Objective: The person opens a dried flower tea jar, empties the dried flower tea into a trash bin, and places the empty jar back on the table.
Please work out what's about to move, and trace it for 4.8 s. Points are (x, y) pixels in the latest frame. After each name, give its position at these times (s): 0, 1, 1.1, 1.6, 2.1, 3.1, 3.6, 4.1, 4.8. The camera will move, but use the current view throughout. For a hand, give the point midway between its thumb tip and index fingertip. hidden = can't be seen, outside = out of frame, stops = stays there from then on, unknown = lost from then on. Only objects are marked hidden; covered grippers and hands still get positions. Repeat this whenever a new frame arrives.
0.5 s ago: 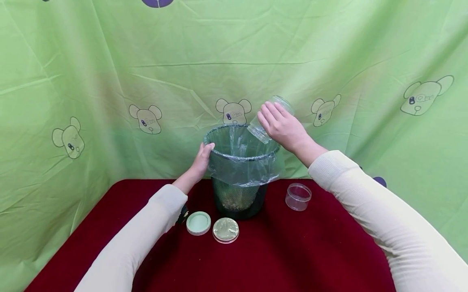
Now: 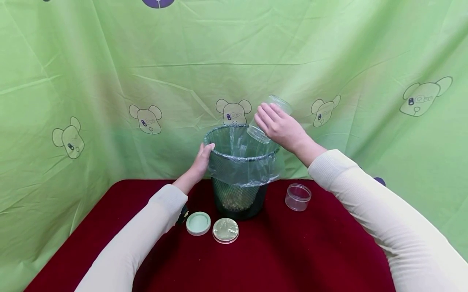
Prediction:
clear glass tea jar: (269, 119) (265, 120) (264, 122) (261, 124) (261, 124) (261, 122) (265, 114) (281, 106) (293, 115)
right hand: (266, 116) (260, 123) (259, 125) (256, 127) (256, 130) (256, 125) (261, 114) (287, 100) (306, 119)

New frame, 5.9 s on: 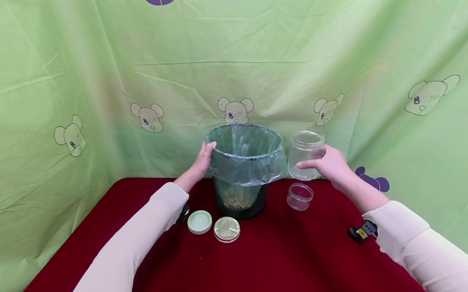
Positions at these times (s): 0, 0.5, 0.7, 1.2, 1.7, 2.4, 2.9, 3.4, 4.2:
clear glass tea jar: (306, 155) (303, 175) (301, 182) (295, 194) (291, 209) (289, 224) (288, 231) stops
right hand: (309, 157) (306, 176) (304, 182) (299, 195) (296, 210) (295, 227) (293, 233) (292, 236) (293, 232)

